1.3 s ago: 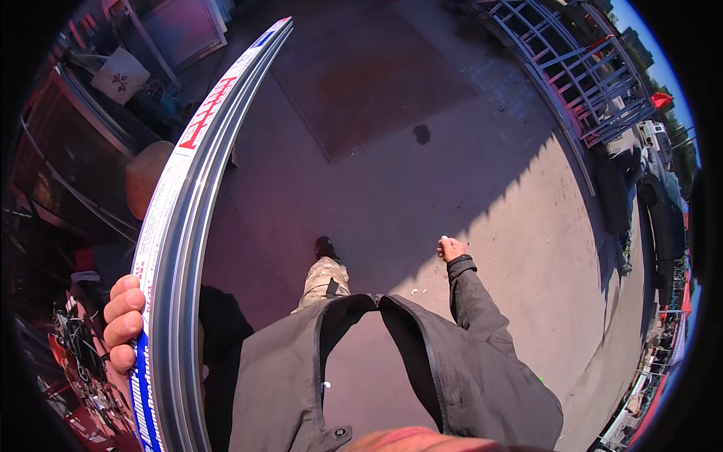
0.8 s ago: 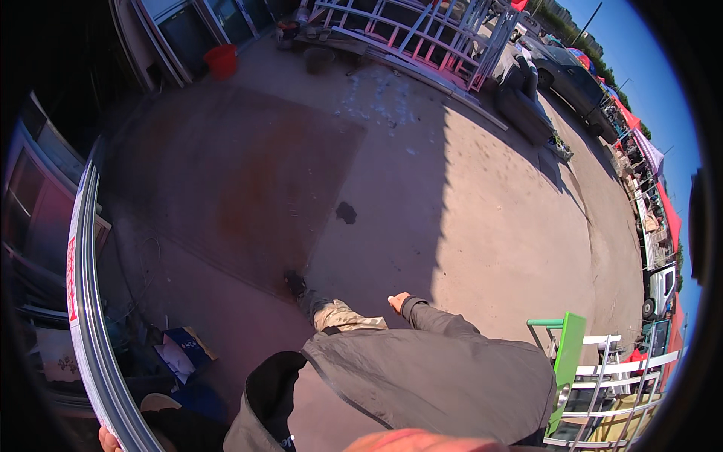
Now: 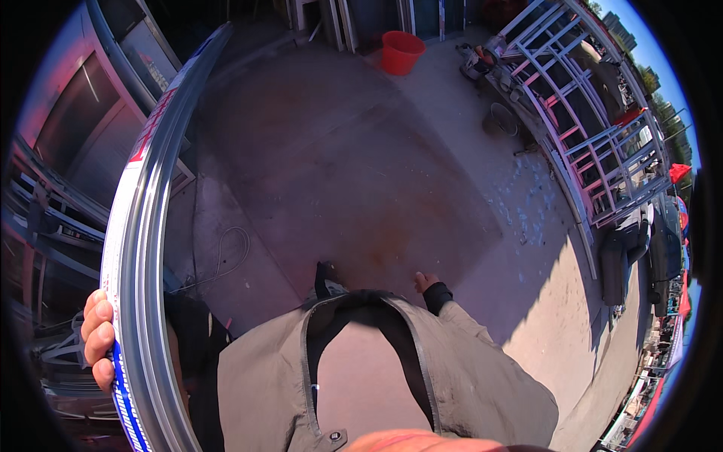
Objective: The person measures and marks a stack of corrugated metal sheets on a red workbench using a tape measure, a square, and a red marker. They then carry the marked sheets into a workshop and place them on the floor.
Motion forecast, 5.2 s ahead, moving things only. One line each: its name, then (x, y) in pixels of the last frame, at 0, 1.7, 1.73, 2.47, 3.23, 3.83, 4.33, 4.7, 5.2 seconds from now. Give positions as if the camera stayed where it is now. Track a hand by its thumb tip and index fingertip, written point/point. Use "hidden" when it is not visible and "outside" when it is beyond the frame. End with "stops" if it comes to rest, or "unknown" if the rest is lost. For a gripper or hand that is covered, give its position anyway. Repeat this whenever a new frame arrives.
long silver aluminum profile: (138, 243) outside outside outside outside outside outside outside outside
left hand: (172, 327)/(100, 349) outside outside outside outside outside outside outside outside
right hand: (416, 271)/(414, 281) (299, 23)/(301, 29) (296, 18)/(299, 24) outside/(262, 5) outside/(225, 3) (195, 8)/(197, 11) (183, 11)/(185, 14) outside outside

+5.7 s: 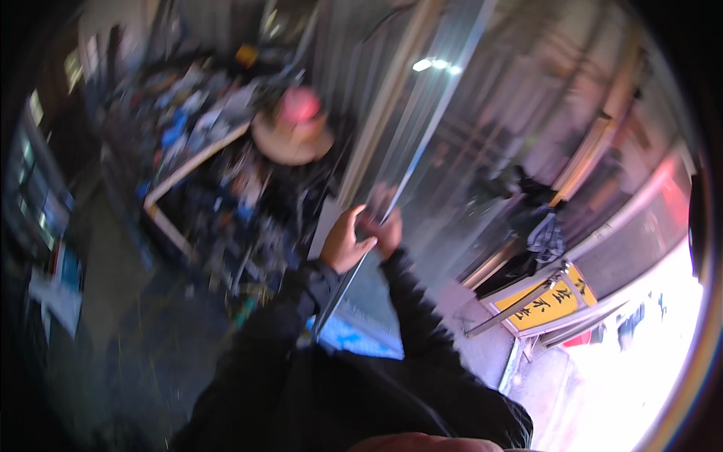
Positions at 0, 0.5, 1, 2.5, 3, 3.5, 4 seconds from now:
long silver aluminum profile: (390, 186) (395, 202) (383, 225) (366, 321) stops
green angle grinder with yellow cord: (243, 311) (243, 311) (243, 311) (243, 311) (250, 310) (214, 327) (214, 257)
left hand: (368, 242)/(355, 211) (275, 395)/(266, 392) (264, 390)/(259, 390) (177, 334)/(176, 327) (170, 321)/(170, 317) (180, 329)/(180, 323) (215, 266)/(223, 273)
right hand: (366, 216)/(371, 205) (389, 184)/(391, 181) (376, 204)/(377, 202) (257, 299)/(255, 298) (249, 309)/(255, 313) (212, 326)/(219, 327) (207, 277)/(217, 259)

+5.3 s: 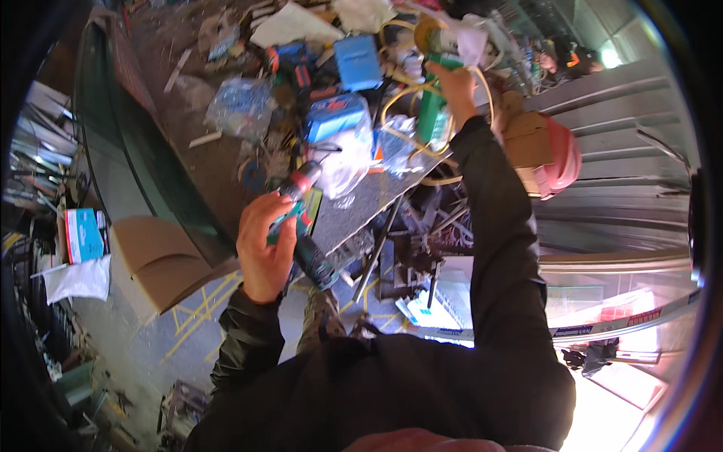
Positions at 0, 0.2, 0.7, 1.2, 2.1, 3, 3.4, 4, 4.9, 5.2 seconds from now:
green and black cordless drill: (298, 220) (292, 221) (291, 220) (277, 169) hidden hidden hidden hidden hidden hidden
blue tape measure: (273, 267) (273, 267) (275, 266) (277, 264) (244, 236) (220, 251) (245, 231) (255, 229) (240, 225) (237, 224)
metal punch press with long lever: (345, 249) (345, 249) (345, 249) (345, 249) (345, 249) (342, 237) (382, 277) (362, 279) (360, 261) (355, 259)
left hand: (296, 220)/(293, 203) (295, 253)/(276, 230) (282, 214)/(247, 197) (291, 272)/(262, 249) (265, 232)/(232, 223) (232, 239)/(211, 224) (261, 227)/(236, 219) (274, 224)/(247, 216) (261, 220)/(232, 212) (258, 219)/(228, 209)
right hand: (431, 64)/(441, 74) (425, 59)/(437, 69) (308, 278)/(317, 240) (313, 207)/(315, 179) (376, 307)/(378, 308) (353, 278)/(352, 283) (384, 352)/(385, 358) (398, 376)/(404, 374) (410, 324)/(417, 317) (402, 343)/(409, 339)

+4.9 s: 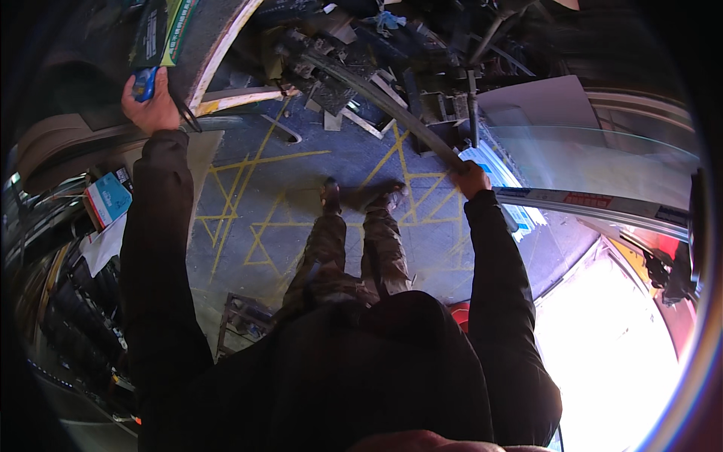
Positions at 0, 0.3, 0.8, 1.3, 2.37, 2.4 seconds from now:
blue tape measure: (143, 84) (140, 84) (154, 64) (157, 65) stops
metal punch press with long lever: (339, 79) (336, 82) (324, 104) (311, 109) (303, 123) (304, 124)
left hand: (166, 67)/(136, 77) (163, 67)/(133, 76) (175, 52)/(144, 59) stops
right hand: (452, 176)/(463, 168) (446, 207)/(457, 202) (415, 258)/(425, 258) (348, 273)/(357, 272) (356, 259)/(364, 258) (356, 258)/(364, 257)

